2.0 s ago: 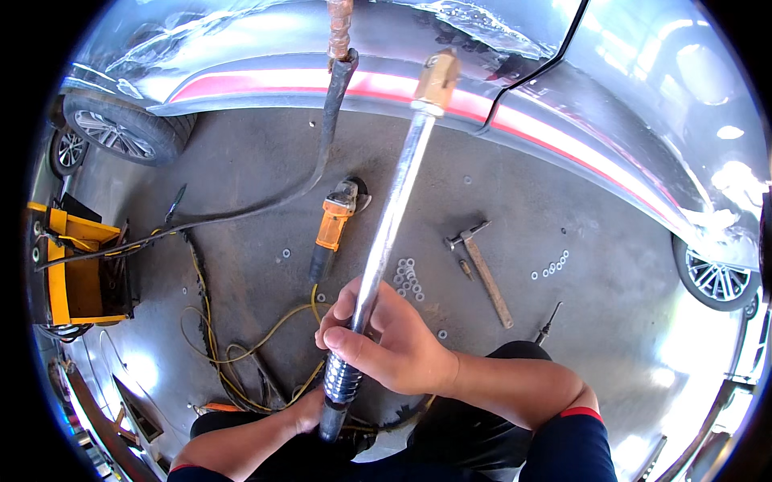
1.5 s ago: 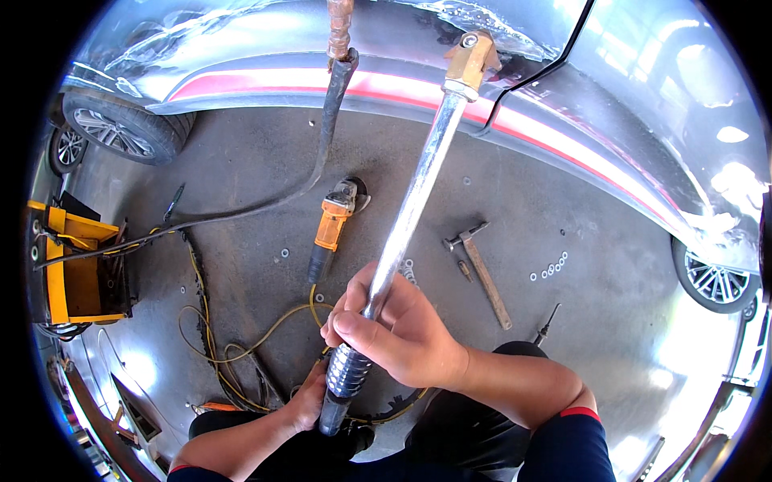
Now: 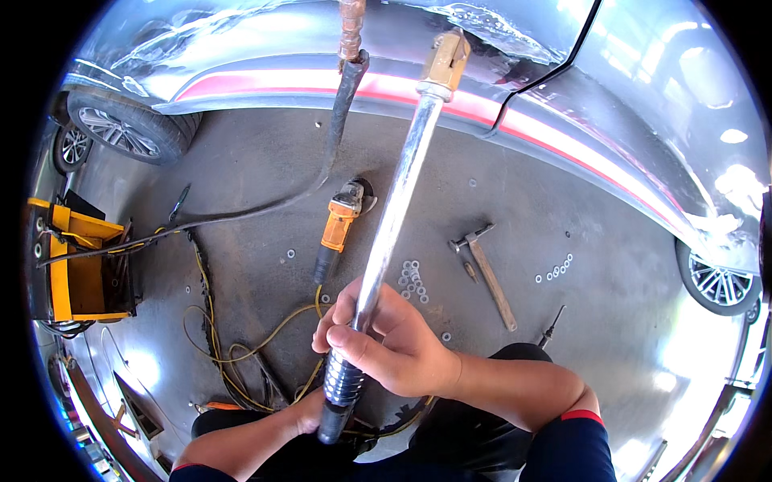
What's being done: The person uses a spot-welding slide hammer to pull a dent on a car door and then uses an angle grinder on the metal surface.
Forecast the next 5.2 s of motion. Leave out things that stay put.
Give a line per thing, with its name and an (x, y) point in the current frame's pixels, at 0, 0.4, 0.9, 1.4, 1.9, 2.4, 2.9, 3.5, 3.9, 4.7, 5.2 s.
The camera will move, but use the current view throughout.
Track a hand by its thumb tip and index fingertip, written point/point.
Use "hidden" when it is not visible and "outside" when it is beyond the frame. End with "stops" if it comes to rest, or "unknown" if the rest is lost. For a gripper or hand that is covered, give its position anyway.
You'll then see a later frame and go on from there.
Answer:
chrome spot-welding slide hammer with brass tip: (386, 239) (404, 245) (406, 245) (403, 242) (408, 242) (392, 253) (401, 245) (405, 246) (402, 259) (386, 281) (371, 289)
left hand: (351, 398)/(361, 391) (336, 376)/(342, 360) (337, 374)/(338, 356) (340, 368)/(352, 358) (333, 365)/(338, 352) (351, 417)/(364, 409) (346, 380)/(355, 370) (348, 384)/(357, 374) (349, 398)/(358, 389) (331, 442)/(341, 432) (316, 434)/(321, 417)
right hand: (341, 341)/(343, 322) (351, 321)/(354, 315) (352, 321)/(356, 316) (338, 325)/(340, 305) (331, 324)/(332, 299) (343, 346)/(345, 304) (348, 320)/(357, 304) (348, 319)/(357, 307) (331, 341)/(344, 331) (366, 256)/(334, 228) (320, 388)/(323, 372)

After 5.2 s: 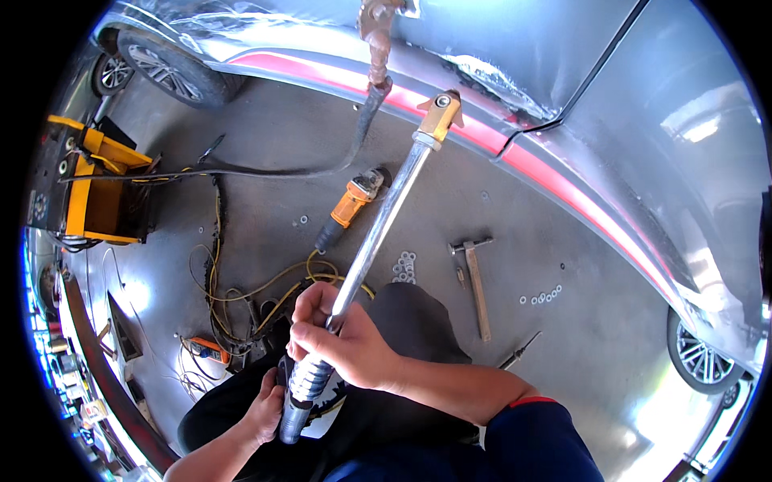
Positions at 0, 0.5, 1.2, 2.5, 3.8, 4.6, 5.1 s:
chrome spot-welding slide hammer with brass tip: (362, 265) (387, 257) (387, 244) (385, 241) (385, 236) (399, 245) (393, 242)
left hand: (283, 379)/(292, 368) (285, 362)/(282, 345) (287, 348)/(284, 331) (289, 352)/(291, 340) (271, 346)/(268, 325) (281, 340)/(278, 322) (289, 340)/(294, 330)

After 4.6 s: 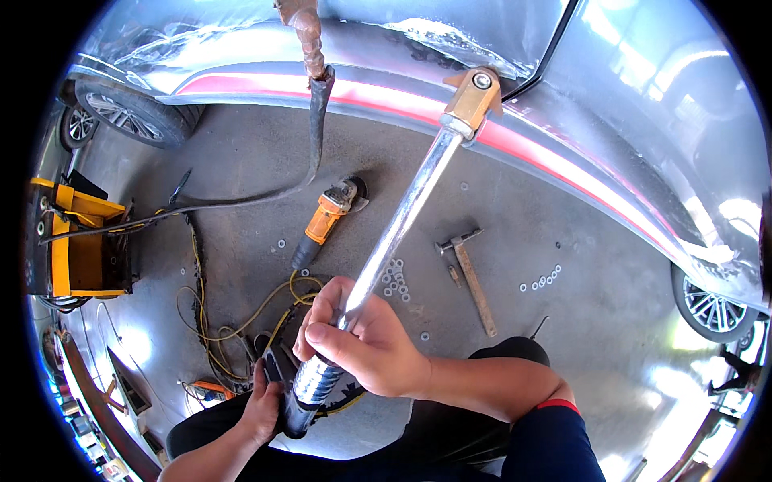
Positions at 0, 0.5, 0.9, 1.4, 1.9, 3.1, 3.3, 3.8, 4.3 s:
chrome spot-welding slide hammer with brass tip: (380, 257) (372, 254) (379, 253) (365, 246) (381, 259) (378, 257) (377, 257) (376, 257) (374, 272)
left hand: (278, 376)/(272, 357) (286, 375)/(290, 362) (276, 373)/(281, 361) (258, 371)/(257, 352) (295, 387)/(295, 369) (301, 392)/(299, 370) (294, 384)/(302, 371) (282, 381)/(275, 357) (308, 401)/(307, 384)
right hand: (311, 336)/(319, 326) (313, 341)/(316, 333) (312, 307)/(303, 281) (306, 317)/(310, 271) (329, 318)/(336, 313) (323, 332)/(330, 324) (300, 353)/(301, 337) (312, 336)/(307, 301) (325, 346)/(336, 327)

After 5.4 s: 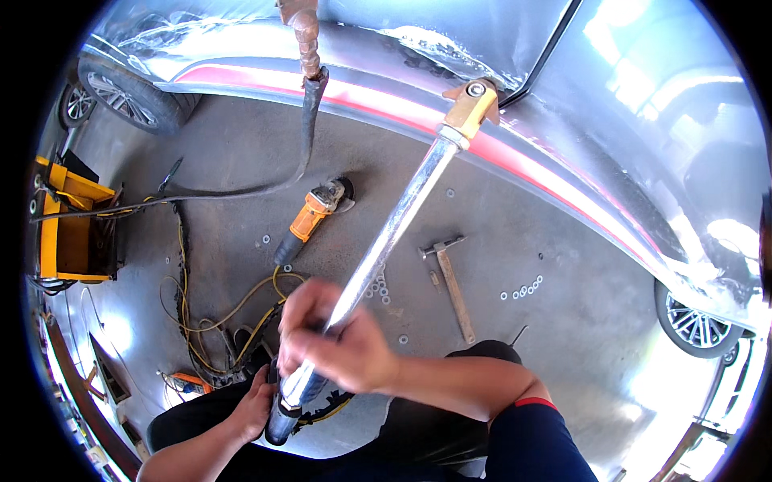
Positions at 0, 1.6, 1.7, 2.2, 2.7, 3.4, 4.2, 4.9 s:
chrome spot-welding slide hammer with brass tip: (372, 261) (366, 259) (364, 258) (352, 250) (353, 258) (362, 258) (362, 263) (358, 255)
left hand: (276, 385)/(284, 370) (275, 375)/(284, 368) (273, 377)/(278, 364) (245, 364)/(242, 347) (278, 385)/(285, 375) (284, 390)/(292, 378) (279, 387)/(281, 365) (277, 383)/(284, 373)
right hand: (296, 339)/(294, 320) (297, 341)/(302, 321) (286, 338)/(286, 314) (296, 324)/(298, 283) (301, 339)/(308, 316) (279, 336)/(276, 315) (292, 348)/(302, 318) (290, 332)/(300, 315)

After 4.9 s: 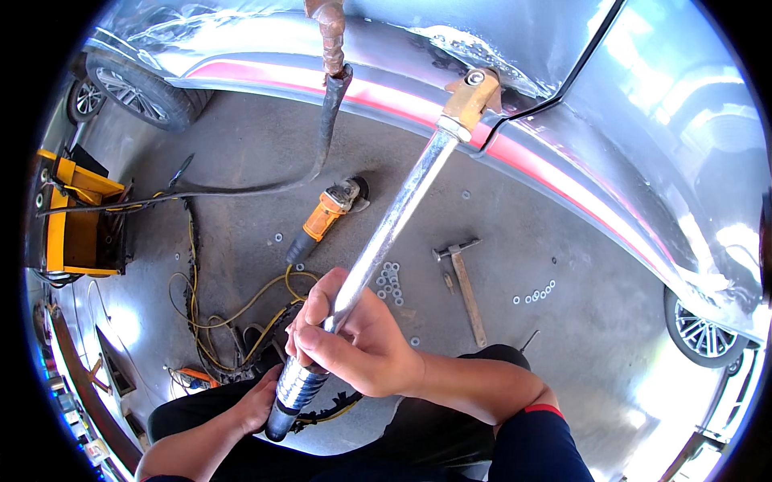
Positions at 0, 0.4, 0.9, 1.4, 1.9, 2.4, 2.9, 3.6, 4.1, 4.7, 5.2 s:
left hand: (285, 383)/(292, 373) (287, 383)/(293, 372) (289, 386)/(300, 378) (254, 369)/(245, 345) (286, 383)/(295, 377) (291, 384)/(298, 377) (283, 386)/(291, 375) (295, 403)/(303, 389) (290, 387)/(295, 376) stops
right hand: (304, 339)/(315, 321) (305, 341)/(315, 324) (289, 326)/(284, 298) (287, 329)/(290, 275) (299, 352)/(307, 315) (305, 342)/(312, 309) (286, 324)/(286, 297) (296, 354)/(298, 319) (299, 345)/(306, 320) (297, 339)/(305, 320) (297, 337)/(306, 321)

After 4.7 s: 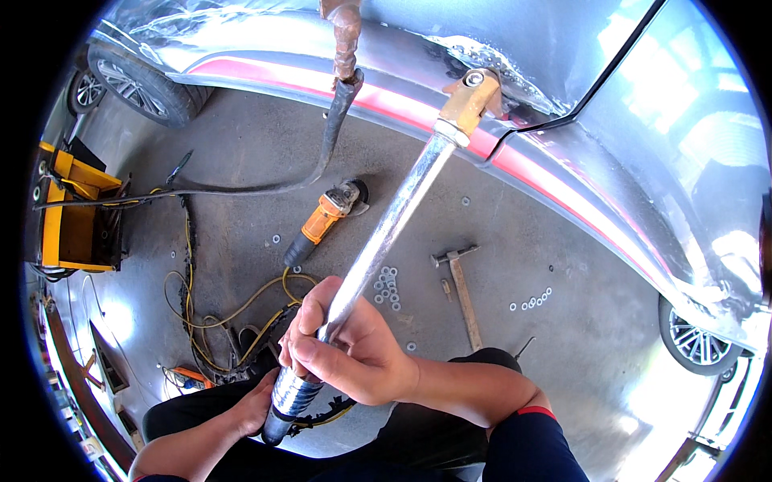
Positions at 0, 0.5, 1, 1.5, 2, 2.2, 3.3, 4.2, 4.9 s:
chrome spot-welding slide hammer with brass tip: (370, 259) (369, 261) (377, 263) (376, 291) (366, 262) (364, 262) (361, 261) (470, 343) (520, 396)
left hand: (287, 387)/(293, 378) (289, 388)/(293, 378) (282, 393)/(284, 375) (280, 397)/(284, 380) (291, 397)/(298, 384) (294, 399)/(300, 386) (298, 419)/(300, 409) (336, 326)/(338, 286) (581, 106)/(641, 18)
right hand: (301, 349)/(309, 330) (301, 347)/(310, 331) (300, 309)/(293, 271) (280, 376)/(276, 364) (276, 370)/(270, 359) (275, 372)/(269, 362) (276, 356)/(259, 321) (380, 356)/(384, 391) (464, 387)/(444, 419)

